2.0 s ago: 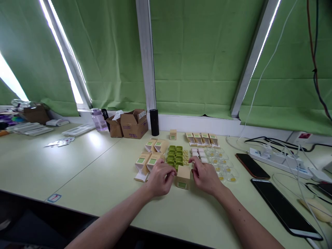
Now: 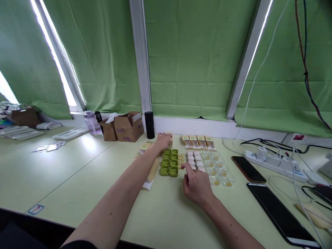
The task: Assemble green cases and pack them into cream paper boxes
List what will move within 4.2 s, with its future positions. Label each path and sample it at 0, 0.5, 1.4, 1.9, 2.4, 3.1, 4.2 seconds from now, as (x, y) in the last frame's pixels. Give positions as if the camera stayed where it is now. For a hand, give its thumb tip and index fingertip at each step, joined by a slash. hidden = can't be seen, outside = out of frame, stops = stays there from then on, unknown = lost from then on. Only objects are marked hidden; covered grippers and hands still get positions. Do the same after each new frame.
left hand: (167, 145)/(172, 138) (168, 149)/(170, 145) (172, 146)/(171, 143) (171, 140)/(173, 138) (169, 162)/(172, 164) (170, 175)/(169, 180) (174, 173)/(179, 161)
right hand: (188, 179)/(182, 170) (187, 180)/(180, 170) (187, 180)/(180, 170) (185, 182)/(180, 176) (179, 189)/(178, 189) (181, 181)/(180, 173) (180, 168)/(180, 167)

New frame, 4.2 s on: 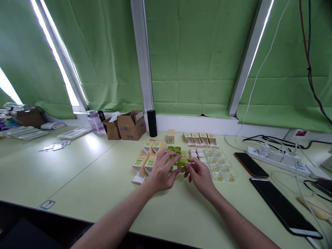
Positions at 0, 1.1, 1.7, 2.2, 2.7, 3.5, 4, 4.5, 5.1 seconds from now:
green case shell: (182, 164) (175, 155) (175, 154) (175, 154) (175, 155) (179, 162) (180, 163) (181, 168) (181, 169)
left hand: (179, 169)/(183, 157) (175, 161)/(174, 149) (175, 161)/(175, 148) (174, 160)/(174, 148) (174, 160)/(175, 148) (178, 167)/(181, 155) (178, 170)/(182, 156) (180, 174)/(182, 160) (180, 175)/(183, 162)
right hand: (185, 164)/(184, 163) (191, 168)/(185, 168) (191, 172)/(186, 172) (192, 169)/(188, 170) (187, 163)/(185, 162) (192, 158)/(192, 162) (188, 164)/(189, 162) (187, 168)/(182, 167) (185, 168)/(183, 169)

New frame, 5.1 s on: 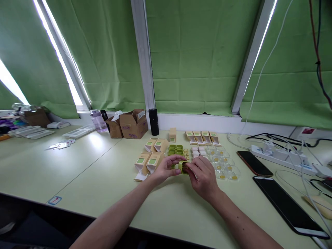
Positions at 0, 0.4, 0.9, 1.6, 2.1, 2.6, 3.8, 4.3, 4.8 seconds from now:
green case shell: (183, 167) (184, 168) (182, 165) (185, 163) (185, 163) (184, 163) (185, 163) (187, 161) (187, 161)
left hand: (182, 173)/(185, 160) (183, 174)/(186, 161) (180, 170)/(183, 158) (183, 165)/(182, 154) (182, 162)/(179, 165) (182, 161)/(179, 165) (181, 161)/(178, 164) (174, 155)/(174, 158) (182, 168)/(183, 155)
right hand: (187, 166)/(185, 167) (187, 167)/(185, 170) (189, 170)/(182, 165) (187, 168)/(184, 156) (187, 168)/(184, 157) (188, 168)/(184, 157) (188, 167)/(185, 156) (189, 166)/(187, 154) (190, 167)/(186, 154)

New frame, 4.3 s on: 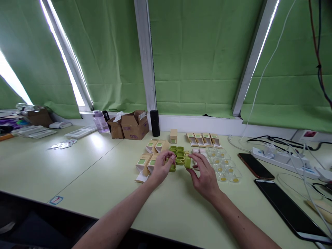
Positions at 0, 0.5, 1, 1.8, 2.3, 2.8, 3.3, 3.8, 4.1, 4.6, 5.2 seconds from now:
green case shell: (188, 163) (188, 162) (187, 163) (186, 163) (186, 162) (186, 162) (185, 161) (184, 163) (183, 163) (186, 163) (180, 157)
left hand: (175, 156)/(175, 159) (184, 170)/(184, 156) (184, 169)/(185, 157) (183, 168)/(185, 157) (183, 168)/(185, 157) (184, 168)/(185, 157) (183, 165)/(183, 157) (181, 162)/(179, 167) (177, 160)/(178, 169) (180, 170)/(186, 157) (181, 164)/(180, 152)
right hand: (190, 168)/(188, 155) (191, 168)/(187, 155) (190, 169)/(184, 163) (189, 169)/(183, 163) (189, 168)/(182, 163) (189, 168)/(182, 162) (190, 171)/(187, 157) (191, 169)/(184, 159) (189, 170)/(185, 157) (188, 168)/(185, 157) (206, 159)/(202, 156)

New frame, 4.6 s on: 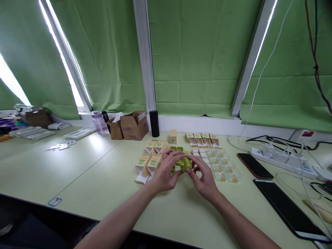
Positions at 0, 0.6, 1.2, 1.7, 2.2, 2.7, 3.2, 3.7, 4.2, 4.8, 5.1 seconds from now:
green case shell: (185, 164) (179, 158) (176, 153) (174, 153) (175, 149) (179, 153) (180, 158) (183, 159) (184, 161) stops
white case insert: (209, 167) (206, 163) (206, 166) (198, 154) (194, 158) (194, 161) (195, 161) (191, 160) stops
left hand: (180, 171)/(186, 157) (181, 164)/(180, 152) (176, 157)/(175, 148) (175, 157)/(174, 148) (174, 149)/(173, 143) (178, 155)/(179, 148) (181, 157)/(181, 151) (183, 158)/(182, 152) (185, 161)/(183, 155) (189, 166)/(183, 161) (191, 169)/(185, 155)
right hand: (188, 168)/(185, 157) (205, 160)/(201, 157) (212, 165)/(208, 164) (199, 156)/(199, 152) (197, 159)/(194, 155) (194, 164)/(192, 156) (193, 159)/(191, 156) (191, 160)/(191, 157) (189, 161)/(189, 160) (189, 161)/(187, 156) (190, 161)/(189, 157)

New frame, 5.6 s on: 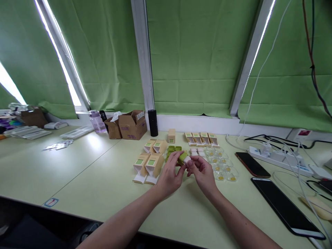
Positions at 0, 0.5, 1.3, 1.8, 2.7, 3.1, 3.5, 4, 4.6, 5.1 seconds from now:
right hand: (187, 160)/(187, 160) (187, 168)/(182, 158) (189, 166)/(182, 157) (189, 166)/(183, 156) (188, 167)/(182, 159) (188, 166)/(183, 159) (188, 167)/(182, 159) (187, 167)/(185, 154) (188, 166)/(185, 156) (189, 160)/(190, 152)

